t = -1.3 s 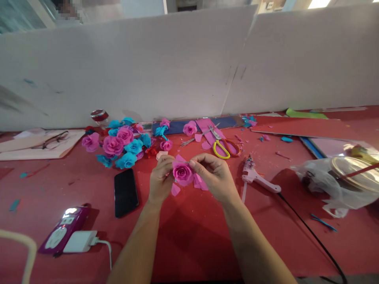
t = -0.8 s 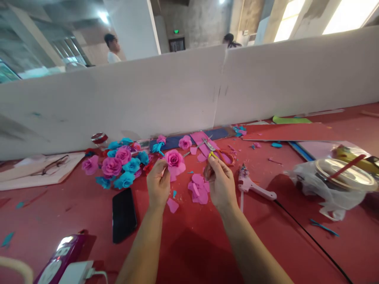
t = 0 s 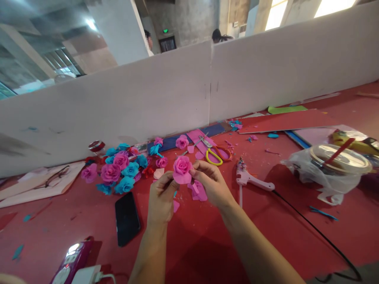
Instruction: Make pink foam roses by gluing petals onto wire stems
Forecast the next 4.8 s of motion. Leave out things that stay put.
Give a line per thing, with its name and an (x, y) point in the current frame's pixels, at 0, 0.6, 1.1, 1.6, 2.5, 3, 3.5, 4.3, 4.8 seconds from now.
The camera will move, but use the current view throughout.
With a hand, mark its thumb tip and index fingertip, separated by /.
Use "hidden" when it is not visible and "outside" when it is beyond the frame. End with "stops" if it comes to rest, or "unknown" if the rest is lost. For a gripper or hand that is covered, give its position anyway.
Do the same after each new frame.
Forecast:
pink foam rose on wire stem: (182, 169) (176, 171) (177, 174) (149, 166) (145, 171) (157, 199) (146, 193) (128, 189) (171, 179)
left hand: (181, 179)/(180, 174) (184, 181)/(179, 176) (183, 183)/(176, 172) (160, 174)/(160, 176) (151, 176)/(150, 180) (154, 195)/(152, 199) (141, 190)/(147, 198) (137, 181)/(135, 181) (170, 179)/(168, 173)
right hand: (190, 170)/(192, 177) (190, 171)/(190, 181) (193, 168)/(193, 180) (178, 177)/(175, 173) (172, 192)/(168, 196) (169, 194)/(168, 201) (166, 197)/(169, 205) (189, 169)/(190, 160) (178, 173)/(178, 176)

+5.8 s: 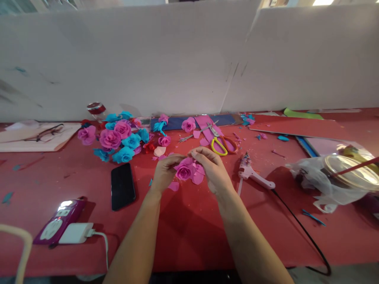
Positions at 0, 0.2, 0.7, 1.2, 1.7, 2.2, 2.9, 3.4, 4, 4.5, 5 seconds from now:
pink foam rose on wire stem: (185, 170) (188, 173) (192, 176) (197, 175) (163, 154) (147, 149) (151, 147) (162, 150) (171, 157) (166, 156) (169, 162)
pink foam petal: hidden hidden hidden hidden hidden hidden (192, 170) (191, 160) (193, 158) (190, 163) (192, 163)
left hand: (185, 167)/(187, 161) (185, 169)/(189, 165) (189, 169)/(192, 173) (192, 172)/(197, 176) (169, 155)/(167, 153) (159, 148)/(154, 149) (160, 149)/(157, 149) (171, 154)/(170, 152) (175, 158)/(178, 158) (177, 156)/(180, 154) (185, 160)/(185, 159)
right hand: (193, 153)/(191, 156) (190, 166)/(187, 164) (188, 168)/(187, 173) (186, 173)/(183, 178) (207, 146)/(203, 148) (227, 142)/(226, 139) (196, 174)/(197, 172) (195, 163)/(197, 164) (196, 161)/(199, 162) (195, 163)/(195, 162) (197, 162)/(196, 152)

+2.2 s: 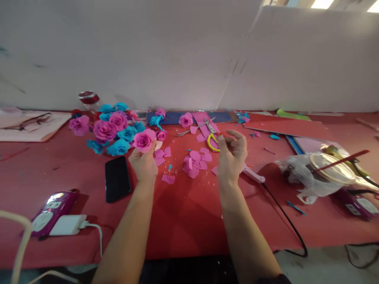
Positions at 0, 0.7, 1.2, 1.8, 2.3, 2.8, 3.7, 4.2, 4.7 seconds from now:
pink foam rose on wire stem: (144, 141) (148, 140) (159, 142) (168, 150) (163, 149) (166, 155) (196, 177) (197, 180) (197, 181)
pink hot glue gun: (249, 172) (249, 172) (249, 172) (249, 172) (249, 172) (249, 172) (244, 168) (230, 194) (225, 191)
pink foam petal: hidden (188, 163) (188, 153) (190, 151) (187, 156) (189, 157) hidden hidden hidden
left hand: (156, 140)/(151, 141) (158, 141)/(154, 142) (168, 147)/(168, 145) (172, 151)/(175, 152) (174, 149)/(177, 147) (182, 153)/(182, 152) (196, 179)/(190, 178) (196, 180)/(188, 182) (195, 179)/(189, 181)
right hand: (224, 136)/(223, 133) (192, 167)/(193, 166) (192, 156)/(194, 158) (193, 154)/(196, 155) (192, 156)/(192, 155) (194, 155)/(193, 146) (251, 177)/(247, 162) (230, 204)/(227, 204) (223, 199)/(219, 197)

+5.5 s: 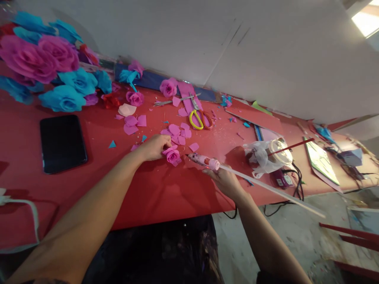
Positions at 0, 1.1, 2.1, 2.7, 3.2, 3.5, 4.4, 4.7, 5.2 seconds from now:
pink foam rose on wire stem: (172, 155) (151, 129) (148, 84) (135, 86) (152, 112) (138, 102) (146, 101) stops
pink hot glue gun: (207, 163) hidden (225, 138) stops
pink foam petal: hidden (177, 120) (192, 112) (194, 111) (193, 104) (182, 97) (166, 95) (168, 95) (160, 95)
left hand: (171, 154)/(163, 155) (160, 133)/(162, 129) (160, 98)/(160, 100) (158, 100)/(156, 98) (157, 113)/(156, 116) (161, 111)/(156, 107) (158, 110)/(157, 113) (158, 113)/(157, 113) (161, 112)/(156, 115)
right hand: (204, 168)/(205, 168) (182, 122)/(182, 128) (198, 115)/(197, 115) (199, 112)/(200, 115) (197, 105)/(197, 109) (188, 98)/(187, 105) (168, 95)/(161, 107) (173, 97)/(166, 107) (165, 99)/(158, 99)

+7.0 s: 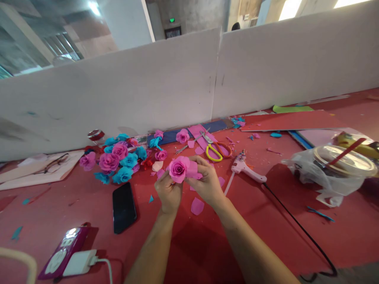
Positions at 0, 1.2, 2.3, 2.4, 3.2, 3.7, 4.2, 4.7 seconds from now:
pink foam rose on wire stem: (180, 169) (180, 155) (169, 158) (163, 162) (173, 174) (174, 170) (175, 171) (168, 169)
left hand: (182, 173)/(183, 180) (187, 169)/(185, 167) (178, 173)/(176, 171) (174, 173)/(171, 171) (173, 174)/(172, 180) (175, 173)/(174, 175) (175, 174)/(174, 179) (170, 172)/(170, 173)
right hand: (183, 174)/(180, 174) (190, 166)/(187, 162) (191, 178)/(181, 174) (197, 173)/(189, 172) (184, 172)/(184, 179) (191, 167)/(190, 173) (186, 169)/(186, 179) (202, 155)/(198, 172)

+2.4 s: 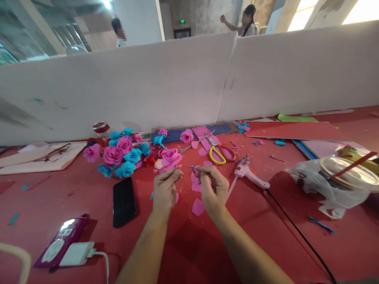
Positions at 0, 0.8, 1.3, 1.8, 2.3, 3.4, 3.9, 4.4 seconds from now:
pink foam rose on wire stem: (169, 159) (178, 172) (178, 168) (181, 170) (172, 167) (161, 164) stops
scissors with yellow and red handles: (217, 151) hidden hidden hidden hidden (214, 151) (226, 149) (232, 163)
left hand: (180, 171)/(176, 169) (177, 172)/(176, 178) (179, 172)/(178, 173) (179, 172)/(177, 177) (175, 169)/(174, 171) (160, 165)/(162, 162) unknown
right hand: (203, 173)/(195, 171) (191, 170)/(190, 178) (198, 167)/(196, 172) (193, 168)/(192, 178) (209, 156)/(203, 172) (222, 156)/(222, 150) (220, 148)/(225, 153) (232, 168)/(225, 157)

